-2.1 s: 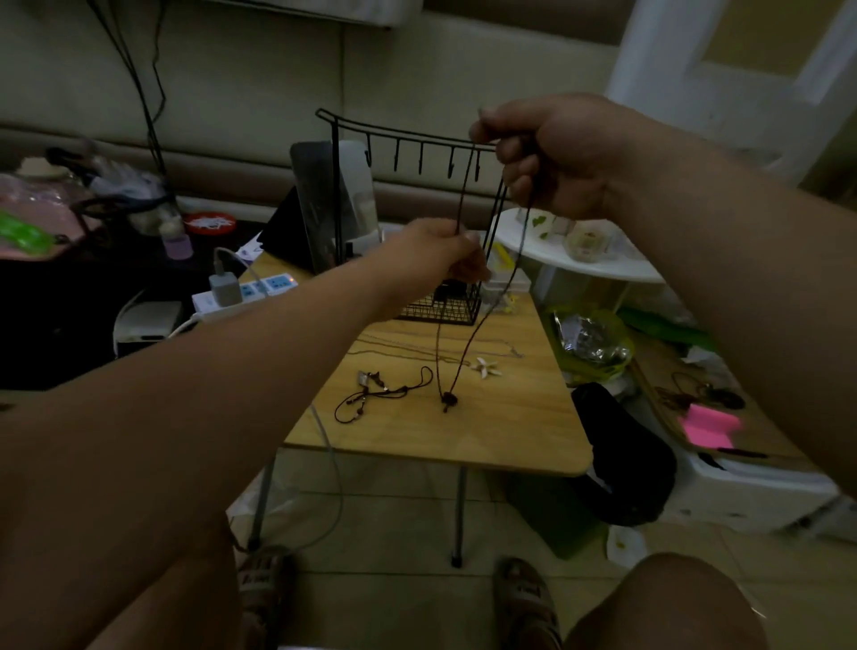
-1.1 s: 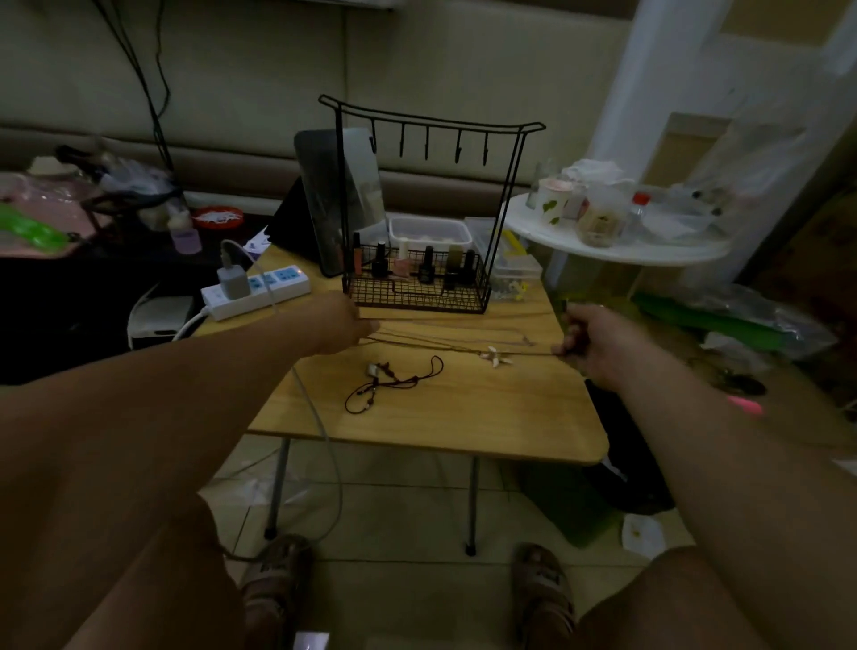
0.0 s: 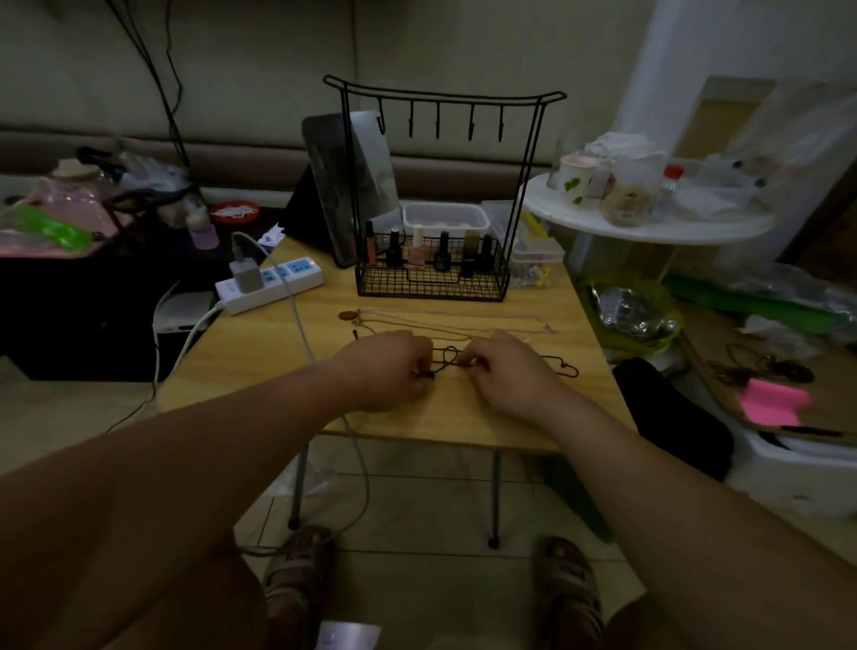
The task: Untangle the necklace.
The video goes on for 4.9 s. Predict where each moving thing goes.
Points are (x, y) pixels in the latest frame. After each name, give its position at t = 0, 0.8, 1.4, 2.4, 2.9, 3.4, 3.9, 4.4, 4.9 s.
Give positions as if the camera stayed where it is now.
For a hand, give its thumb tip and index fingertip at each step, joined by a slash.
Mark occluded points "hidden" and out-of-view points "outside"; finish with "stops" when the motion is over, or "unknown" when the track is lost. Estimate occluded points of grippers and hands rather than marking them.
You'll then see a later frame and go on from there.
black cord necklace with camera pendant: (446, 363) (433, 366) (462, 344) (455, 325) (451, 319) (480, 341) (460, 338) (450, 312) (470, 286)
left hand: (435, 384)/(428, 373) (445, 296)/(444, 302) (441, 331)/(448, 340) (423, 292)/(458, 267) (437, 282)/(451, 260) (476, 350)/(484, 344) (450, 280)/(459, 292) (424, 278)/(437, 255) (449, 295)/(444, 302)
right hand: (474, 363)/(457, 355) (430, 340)/(418, 340) (487, 284)/(463, 286) (482, 308)/(468, 295) (484, 312)/(467, 293) (483, 313)/(468, 298) (463, 312)/(466, 308) (451, 315)/(437, 331) (498, 278)/(486, 297)

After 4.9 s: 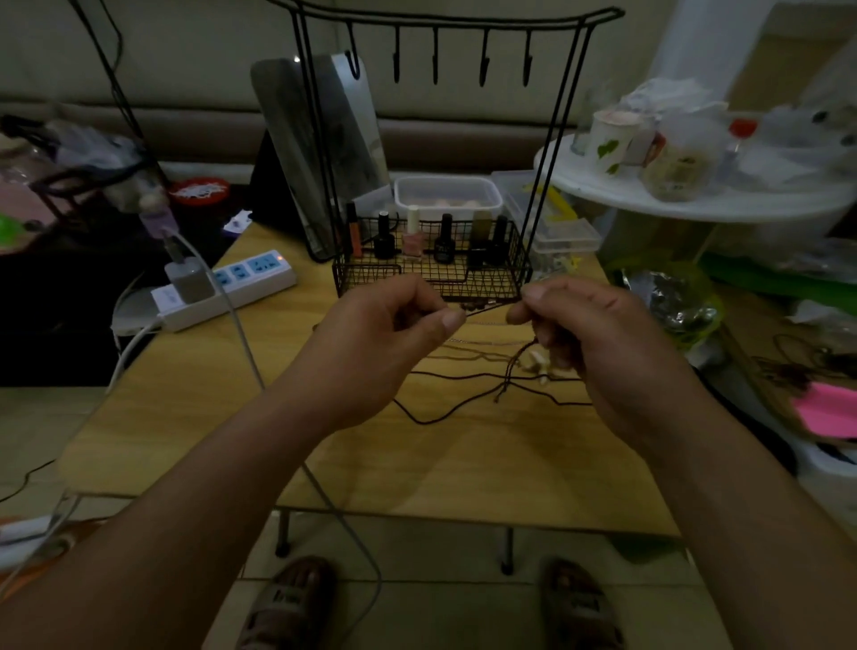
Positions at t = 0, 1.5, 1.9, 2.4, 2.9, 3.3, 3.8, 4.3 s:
black cord necklace with camera pendant: (489, 311) (490, 323) (472, 369) (464, 355) (459, 360) (467, 393) (455, 399) (452, 396)
left hand: (456, 316)/(449, 327) (433, 363)/(468, 356) (432, 327)/(477, 337) (430, 313)/(430, 343) (467, 336)/(483, 352) (478, 338)/(511, 358) (494, 348)/(501, 361) (492, 345)/(507, 365)
right hand: (528, 290)/(511, 319) (562, 266)/(533, 297) (556, 278)/(516, 289) (526, 329)/(503, 313) (538, 313)/(513, 307) (532, 318)/(517, 315) (522, 321)/(495, 325) (520, 330)/(494, 324)

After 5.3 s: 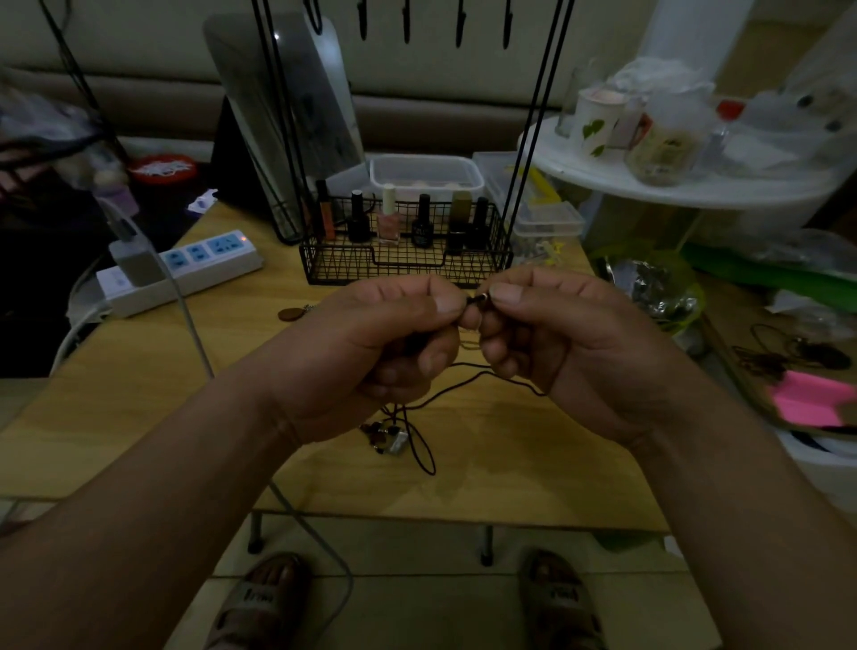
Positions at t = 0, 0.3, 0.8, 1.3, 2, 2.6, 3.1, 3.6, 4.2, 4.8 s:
black cord necklace with camera pendant: (418, 375) (414, 375) (407, 377) (415, 313) (416, 305) (416, 302) (422, 298) (428, 298) (427, 304) (425, 306)
left hand: (449, 305)/(461, 331) (446, 309)/(450, 324) (447, 308)/(446, 318) (457, 311)/(457, 286) (458, 292)/(455, 283) (457, 290)/(451, 274) (459, 291)/(458, 274) (459, 289)/(460, 280) (470, 299)/(462, 294) (470, 297)/(465, 286)
right hand: (496, 301)/(478, 304) (497, 297)/(481, 302) (491, 300)/(474, 300) (479, 281)/(467, 303) (493, 278)/(472, 298) (486, 280)/(459, 285) (506, 264)/(477, 265) (511, 257)/(475, 264) (493, 272)/(474, 289) (493, 287)/(486, 296)

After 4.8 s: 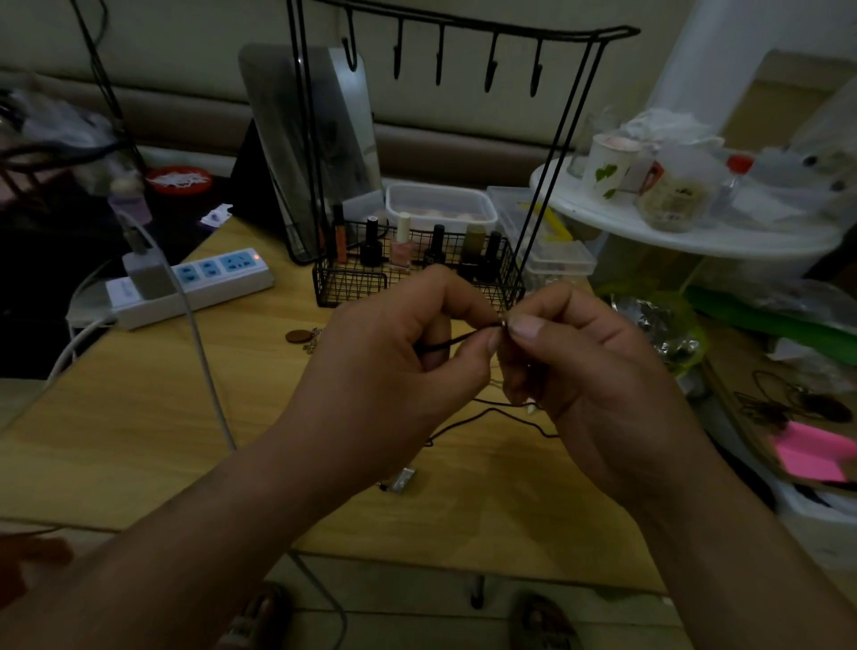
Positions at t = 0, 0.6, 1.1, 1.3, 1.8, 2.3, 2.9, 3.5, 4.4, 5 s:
black cord necklace with camera pendant: (445, 346) (454, 351) (462, 359) (461, 356) (460, 349) (466, 354) (493, 354) (476, 385) (468, 370) (462, 373)
left hand: (492, 340)/(486, 328) (493, 356)/(488, 343) (500, 369)/(494, 352) (498, 370)/(492, 353) (503, 365)/(488, 337) (495, 349)/(489, 346) (491, 361)/(491, 378) (488, 380)/(507, 372) (485, 363)/(485, 373) (472, 371)/(472, 373)
right hand: (515, 331)/(509, 341) (508, 342)/(495, 357) (522, 359)/(505, 368) (545, 345)/(508, 350) (535, 322)/(510, 333) (536, 321)/(507, 323) (557, 307)/(526, 322) (539, 331)/(542, 337) (509, 358)/(497, 354) (494, 362)/(489, 374)

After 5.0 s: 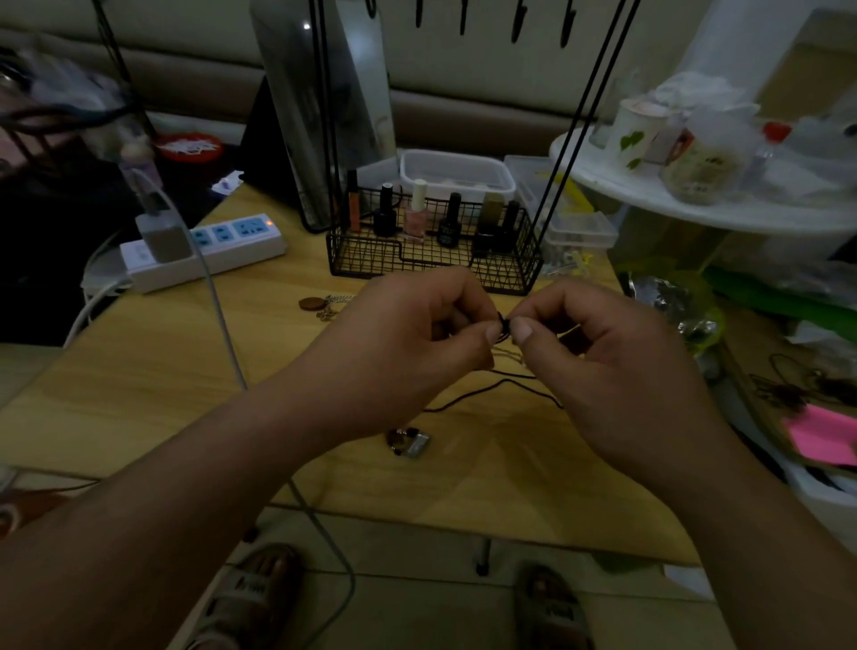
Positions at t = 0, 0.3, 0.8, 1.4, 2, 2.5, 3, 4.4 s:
black cord necklace with camera pendant: (482, 338) (477, 337) (476, 330) (486, 328) (494, 341) (489, 333) (479, 321) (450, 332)
left hand: (492, 336)/(491, 338) (482, 336)/(483, 336) (483, 326)/(484, 328) (489, 328)/(487, 333) (493, 340)/(489, 343) (486, 333)/(482, 338) (467, 321)/(467, 325) (459, 280)/(465, 310)
right hand: (515, 327)/(510, 339) (511, 325)/(507, 333) (512, 318)/(507, 327) (531, 329)/(525, 331) (513, 339)/(513, 344) (509, 337)/(503, 317) (549, 285)/(529, 298) (470, 350)/(455, 318)

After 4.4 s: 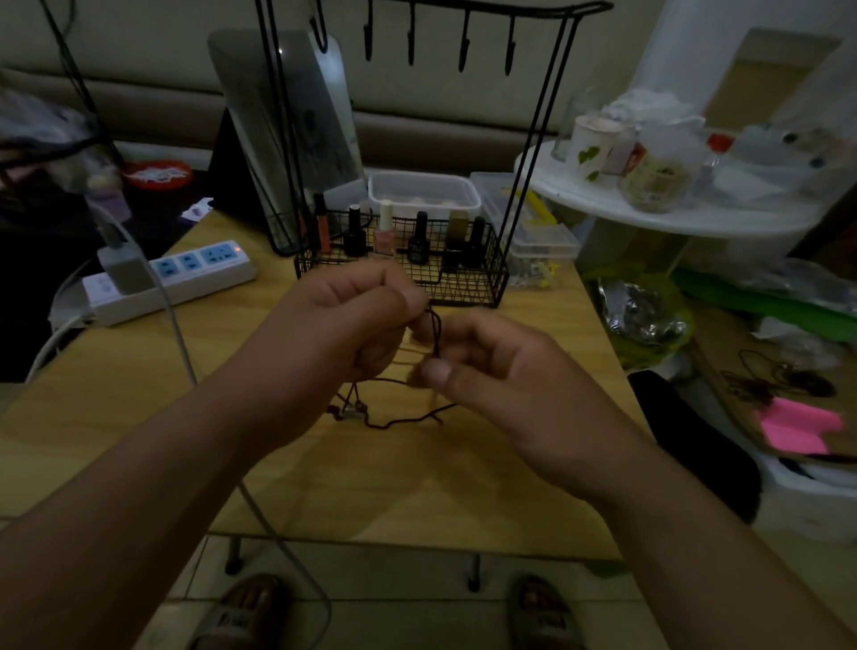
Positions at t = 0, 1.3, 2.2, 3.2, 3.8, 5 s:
black cord necklace with camera pendant: (408, 351) (444, 383) (440, 373) (445, 385) (437, 388) (425, 391)
left hand: (414, 301)/(420, 330) (455, 365)/(474, 348) (455, 344)/(454, 363) (456, 371)/(454, 372) (441, 341)/(445, 358) (440, 345)/(441, 349)
right hand: (430, 367)/(416, 337) (494, 330)/(471, 331) (475, 345)/(468, 333) (467, 354)/(453, 376) (462, 352)/(461, 351) (460, 349)/(459, 348)

